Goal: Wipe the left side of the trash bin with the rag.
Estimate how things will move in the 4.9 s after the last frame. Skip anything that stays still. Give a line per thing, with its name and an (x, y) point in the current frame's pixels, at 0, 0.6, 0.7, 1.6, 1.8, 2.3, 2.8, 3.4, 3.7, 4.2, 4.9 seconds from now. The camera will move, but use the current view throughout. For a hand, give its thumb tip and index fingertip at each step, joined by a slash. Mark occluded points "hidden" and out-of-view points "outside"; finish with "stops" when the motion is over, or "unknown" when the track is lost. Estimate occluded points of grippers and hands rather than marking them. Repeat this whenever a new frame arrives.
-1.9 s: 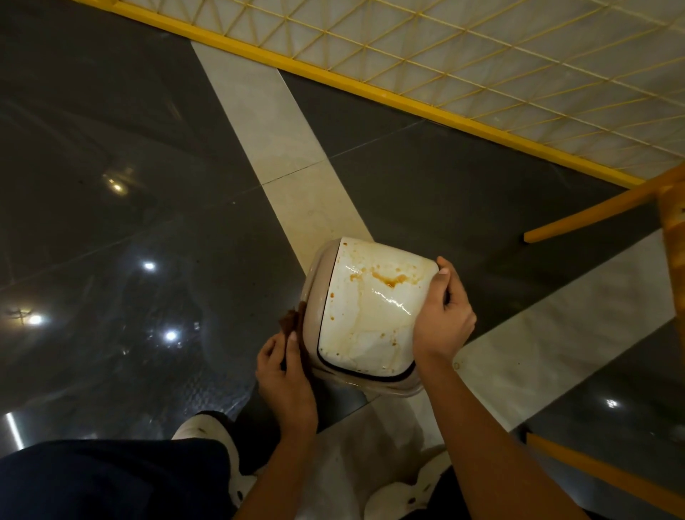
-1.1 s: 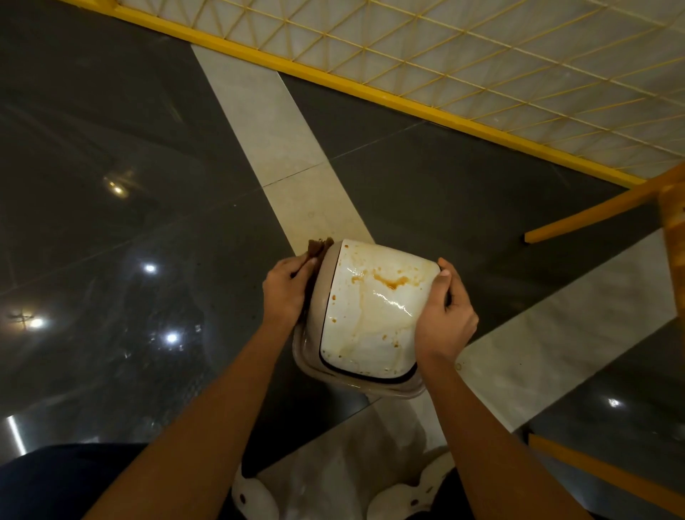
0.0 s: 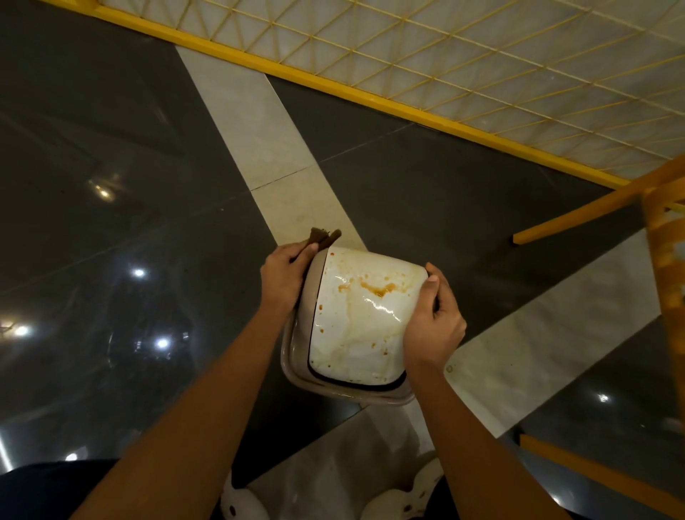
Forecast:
brown rag: (319, 240) (317, 243) (301, 265) (304, 257) (307, 253) (301, 262) (303, 260) (317, 242) (309, 249) (310, 261) (307, 267)
left hand: (313, 244)/(312, 237) (310, 249)/(311, 242) (297, 275)/(299, 268) (300, 263)/(300, 257) (303, 262)/(303, 254) (299, 270)/(299, 264) (299, 265)/(300, 260) (314, 243)/(316, 236) (307, 247)/(307, 240) (308, 267)/(305, 248) (301, 272)/(299, 260)

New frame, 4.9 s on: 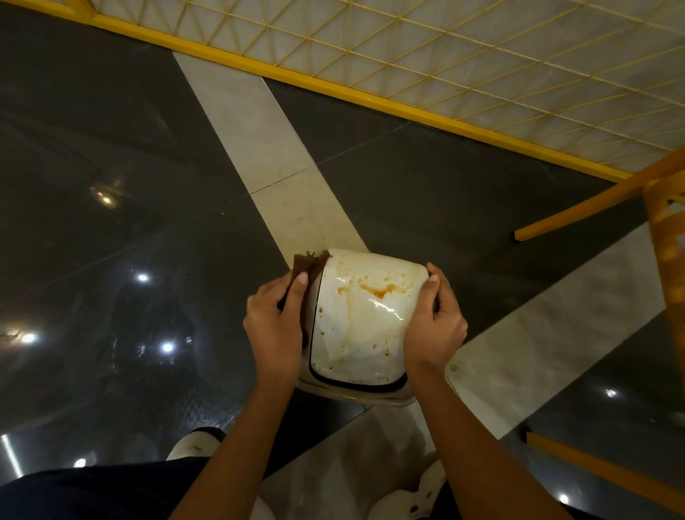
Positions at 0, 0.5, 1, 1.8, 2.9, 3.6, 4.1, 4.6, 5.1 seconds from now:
brown rag: (307, 269) (299, 267) (321, 241) (320, 239) (301, 271) (307, 276) (305, 296) (291, 293) (304, 260)
left hand: (301, 274)/(298, 263) (298, 269)/(296, 264) (316, 239)/(313, 234) (316, 238)/(315, 236) (302, 279)/(296, 262) (307, 287)/(300, 269) (310, 314)/(303, 299) (292, 292)/(291, 287) (304, 253)/(304, 250)

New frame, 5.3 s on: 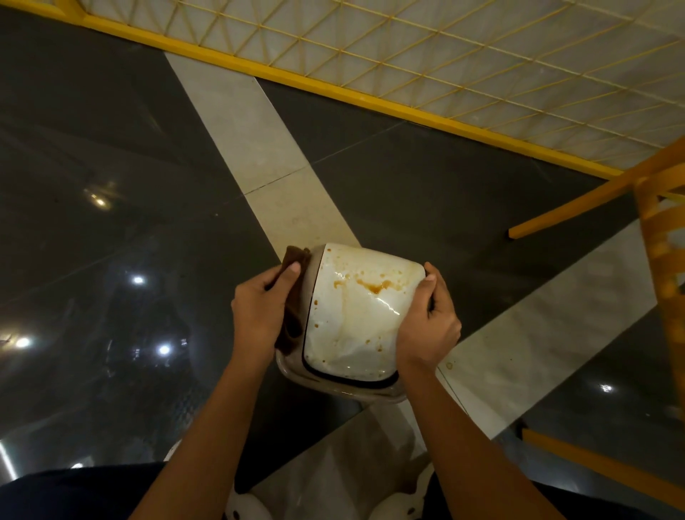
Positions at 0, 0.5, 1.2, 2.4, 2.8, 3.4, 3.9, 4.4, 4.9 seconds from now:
brown rag: (293, 277) (293, 271) (296, 267) (290, 309) (295, 324) (294, 342) (303, 364) (288, 343) (301, 289)
left hand: (297, 263)/(299, 259) (297, 261)/(296, 259) (298, 260)/(295, 252) (291, 314)/(283, 298) (300, 335)/(284, 310) (298, 351)/(285, 326) (303, 365)/(278, 346) (285, 344)/(273, 327) (298, 283)/(291, 262)

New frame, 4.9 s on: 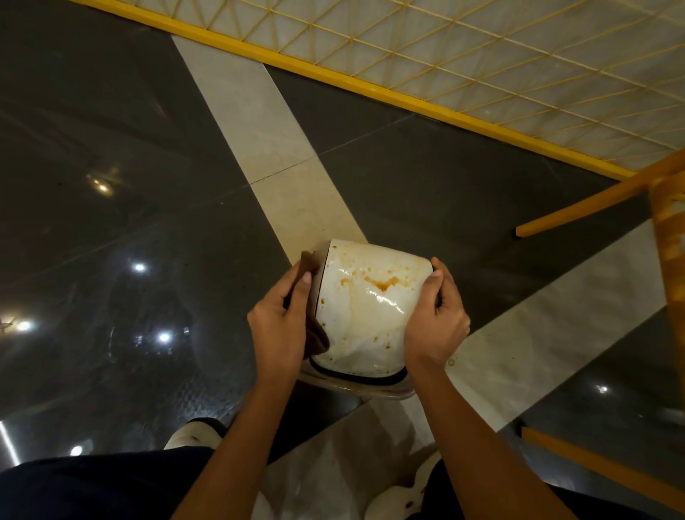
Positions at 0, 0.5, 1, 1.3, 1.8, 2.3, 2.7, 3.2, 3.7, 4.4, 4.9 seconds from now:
brown rag: (309, 281) (303, 267) (304, 262) (301, 262) (311, 245) (318, 237) (295, 290) (316, 241) (294, 322) (316, 237) (313, 246)
left hand: (307, 275)/(300, 253) (305, 255)/(305, 245) (300, 268)/(300, 250) (303, 264)/(304, 255) (311, 242)/(319, 241) (313, 240)/(314, 234) (295, 298)/(298, 283) (310, 243)/(311, 236) (289, 323)/(285, 308) (312, 233)/(314, 228) (311, 246)/(324, 243)

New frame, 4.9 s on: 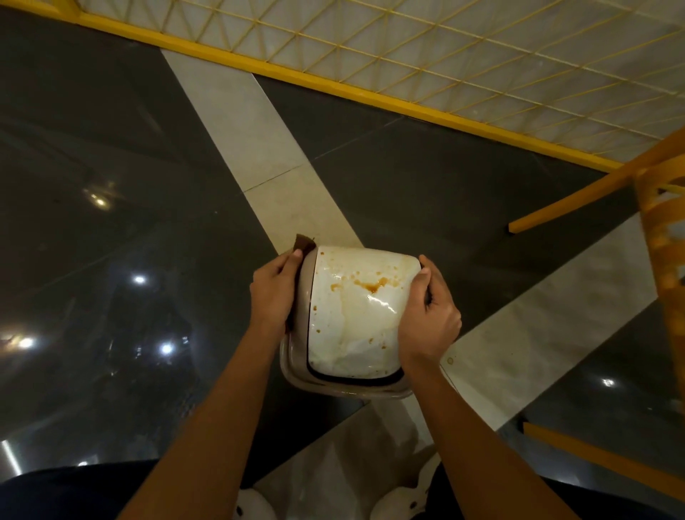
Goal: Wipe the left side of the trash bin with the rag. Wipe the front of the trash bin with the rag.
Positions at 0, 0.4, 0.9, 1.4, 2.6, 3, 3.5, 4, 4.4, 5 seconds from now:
brown rag: (303, 250) (285, 296) (365, 393) (307, 325) (328, 252) (330, 332) (333, 348) (325, 285) (325, 284) (327, 304)
small trash bin with white lid: (354, 318) (367, 324) (390, 299) stops
left hand: (302, 250)/(313, 246) (289, 305)/(285, 292) (344, 374)/(336, 361) (301, 312)/(300, 306) (328, 258)/(325, 250) (332, 345)/(322, 332) (338, 359)/(324, 353) (326, 295)/(319, 283) (326, 296)/(321, 282) (330, 317)/(324, 303)
right hand: (427, 272)/(422, 255) (407, 251)/(397, 238) (358, 233)/(346, 227) (375, 293)/(377, 258) stops

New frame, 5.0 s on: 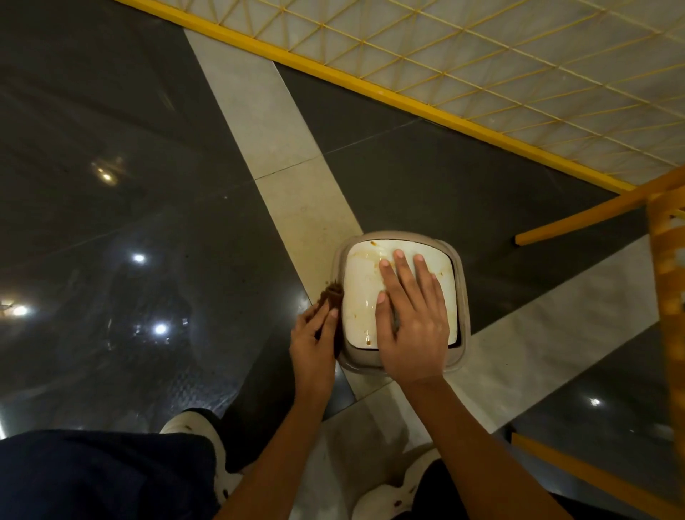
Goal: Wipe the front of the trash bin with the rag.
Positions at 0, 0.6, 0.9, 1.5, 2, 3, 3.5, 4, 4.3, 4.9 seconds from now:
brown rag: (333, 299) (337, 283) (338, 287) (345, 249) (351, 256) (355, 262) (343, 253) (350, 289) (354, 294) (352, 312)
left hand: (334, 313)/(329, 298) (336, 291)/(331, 275) (337, 294)/(333, 275) (339, 254)/(337, 239) (344, 259)/(340, 242) (345, 268)/(346, 248) (338, 258)/(337, 245) (346, 299)/(340, 277) (349, 307)/(342, 284) (350, 327)/(339, 304)

